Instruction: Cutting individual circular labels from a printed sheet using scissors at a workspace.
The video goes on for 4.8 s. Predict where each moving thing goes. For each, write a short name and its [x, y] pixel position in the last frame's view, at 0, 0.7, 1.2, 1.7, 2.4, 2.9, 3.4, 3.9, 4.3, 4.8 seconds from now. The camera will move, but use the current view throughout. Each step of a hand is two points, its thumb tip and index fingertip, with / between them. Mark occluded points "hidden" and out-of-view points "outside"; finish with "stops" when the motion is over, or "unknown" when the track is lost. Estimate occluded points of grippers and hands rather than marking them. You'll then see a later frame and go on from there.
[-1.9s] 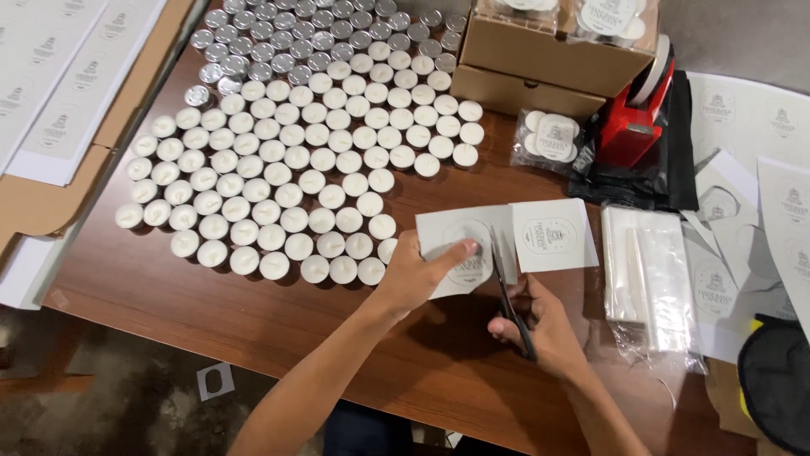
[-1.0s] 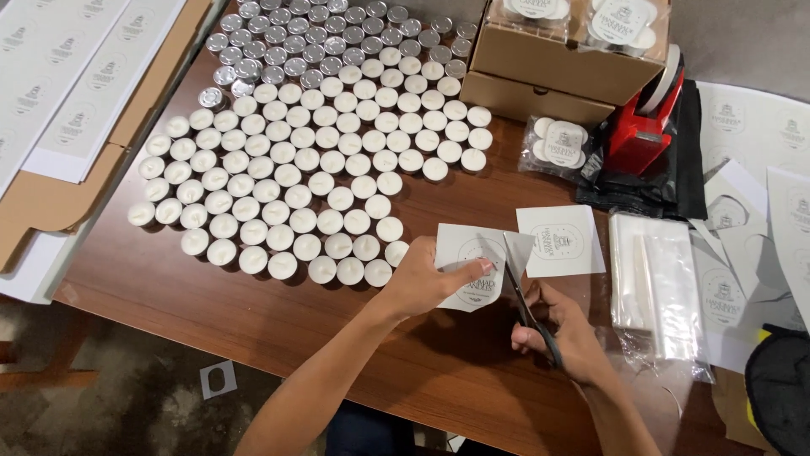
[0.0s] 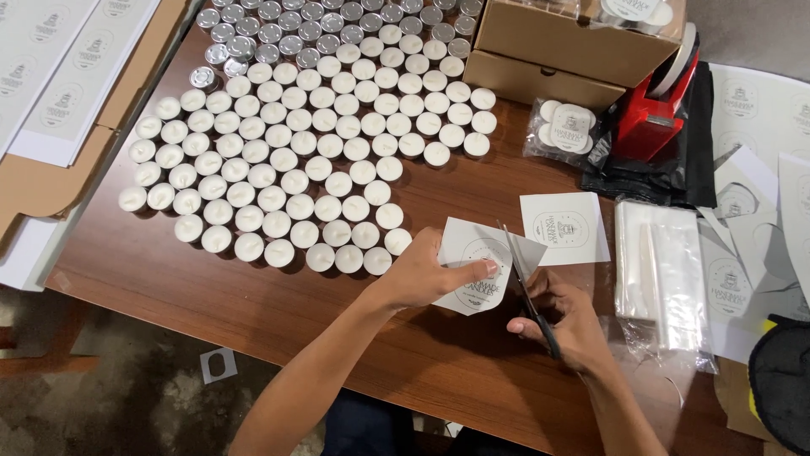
oval printed label: [481, 269] [479, 273] [476, 274] [501, 245] [487, 246] [481, 249] stops
left hand: [495, 270]/[496, 266] [493, 276]/[492, 270] [498, 272]/[491, 271] [523, 278]/[520, 257] [508, 256]/[511, 260] [509, 260]/[509, 260] [505, 261]/[506, 256] [507, 264]/[506, 261] [514, 262]/[506, 269] [506, 264]/[500, 268]

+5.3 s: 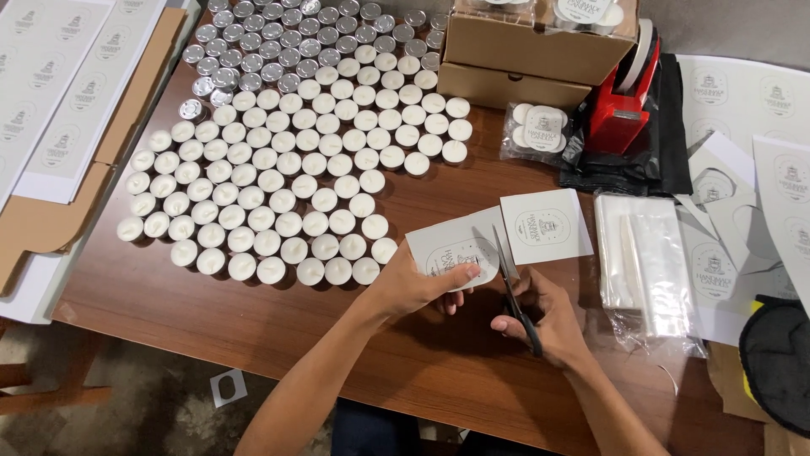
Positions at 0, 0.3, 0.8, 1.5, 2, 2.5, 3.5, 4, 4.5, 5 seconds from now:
black-handled scissors: [511, 298] [511, 298] [512, 298] [515, 302] [517, 305] [520, 304] [518, 278] stops
oval printed label: [457, 257] [456, 257] [456, 259] [455, 265] [455, 268] [457, 269] [475, 225] [467, 230] stops
left hand: [480, 271]/[477, 271] [478, 271]/[474, 270] [477, 274]/[474, 273] [476, 282]/[472, 280] [479, 284]/[470, 289] [483, 284]/[469, 291] [501, 235]/[504, 244] [496, 243]/[495, 257] stops
right hand: [495, 319]/[514, 301] [491, 320]/[509, 303] [498, 320]/[517, 301] [498, 324]/[517, 305] [500, 328]/[516, 307] [502, 328]/[519, 308] [497, 298]/[521, 288] stops

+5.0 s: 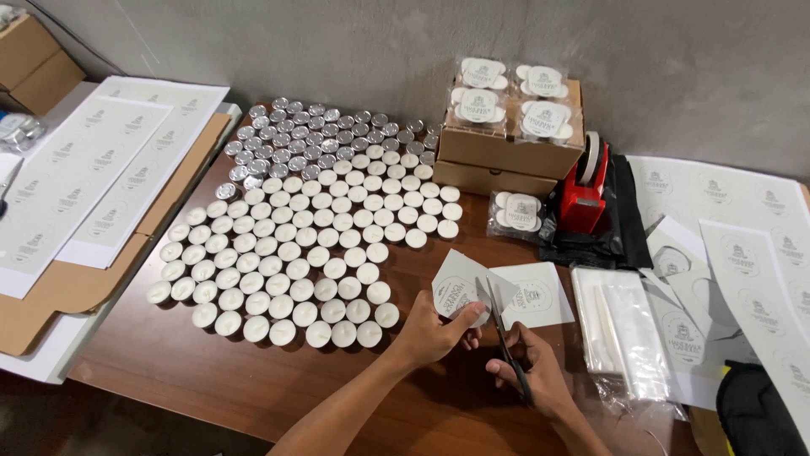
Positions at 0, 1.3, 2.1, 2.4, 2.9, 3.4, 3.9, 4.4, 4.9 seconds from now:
left hand: [484, 307]/[485, 316] [486, 310]/[486, 318] [481, 318]/[476, 325] [478, 319]/[472, 323] [476, 323]/[463, 337] [479, 300]/[485, 314] [478, 304]/[480, 318] [477, 306]/[477, 319] [482, 309]/[478, 328]

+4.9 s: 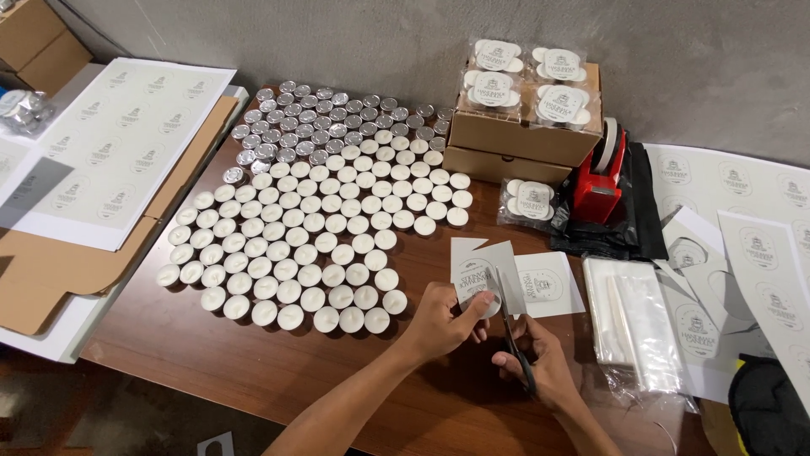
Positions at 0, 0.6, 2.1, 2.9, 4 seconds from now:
oval printed label: [477, 285] [478, 287] [486, 301] [479, 306] [448, 278]
left hand: [493, 298]/[488, 318] [496, 300]/[489, 324] [503, 313]/[494, 341] [493, 295]/[493, 312] [462, 269]/[460, 292]
right hand: [491, 354]/[510, 345] [490, 353]/[511, 345] [498, 349]/[498, 312] [489, 354]/[492, 322] [495, 369]/[516, 357]

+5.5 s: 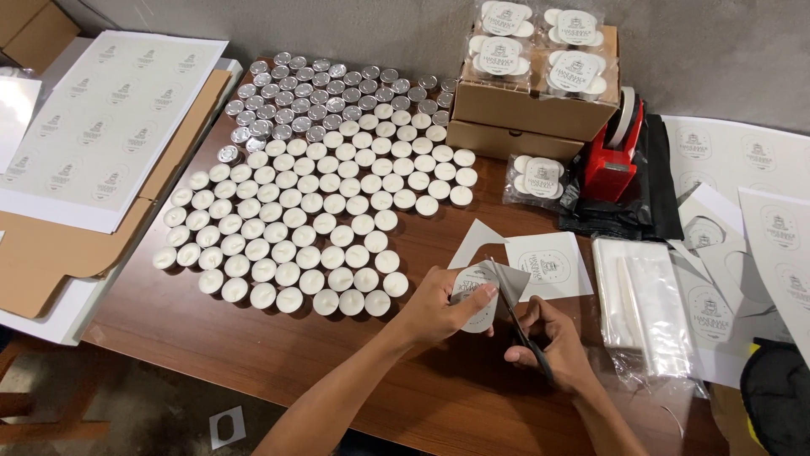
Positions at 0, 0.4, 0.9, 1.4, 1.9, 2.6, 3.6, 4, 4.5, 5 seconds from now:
oval printed label: [473, 298] [474, 299] [475, 303] [472, 303] [470, 309] [465, 311] [472, 280] [472, 281] [471, 285] [469, 289]
left hand: [497, 291]/[487, 323] [497, 292]/[486, 321] [498, 296]/[481, 323] [496, 298]/[475, 325] [494, 303]/[476, 326] [489, 312]/[466, 328] [493, 276]/[500, 284] [496, 281]/[500, 287] [496, 287]/[493, 300] [493, 292]/[486, 310]

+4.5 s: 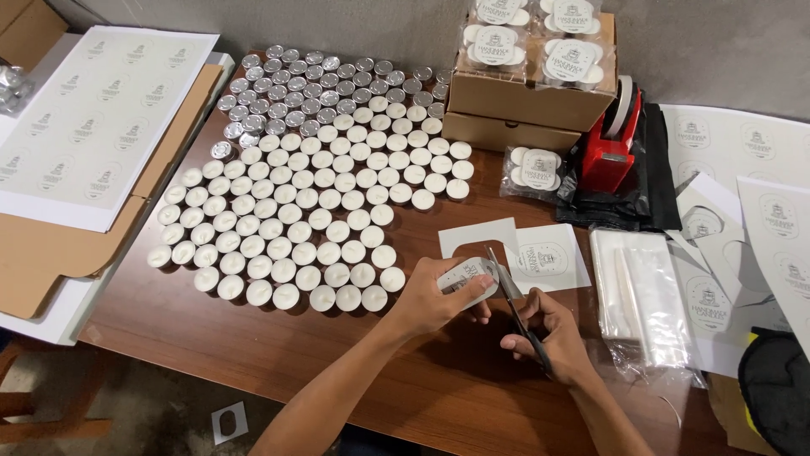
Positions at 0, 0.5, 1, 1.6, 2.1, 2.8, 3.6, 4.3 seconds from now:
black-handled scissors: [520, 322] [520, 323] [520, 325] [519, 326] [525, 322] [558, 289] [543, 277] [576, 299]
oval printed label: [467, 280] [464, 284] [464, 287] [463, 289] [465, 288] [495, 302] [509, 277] [506, 276]
left hand: [493, 281]/[490, 295] [490, 286]/[483, 304] [489, 293]/[478, 308] [489, 296]/[474, 312] [489, 295]/[482, 307] [507, 316]/[505, 309] [456, 243]/[447, 270] [445, 240]/[436, 270]
right hand: [500, 340]/[526, 326] [501, 342]/[527, 328] [501, 344]/[529, 328] [501, 346]/[530, 330] [502, 340]/[535, 326] [517, 309]/[547, 294] [522, 283]/[554, 278] [563, 327]/[591, 322]

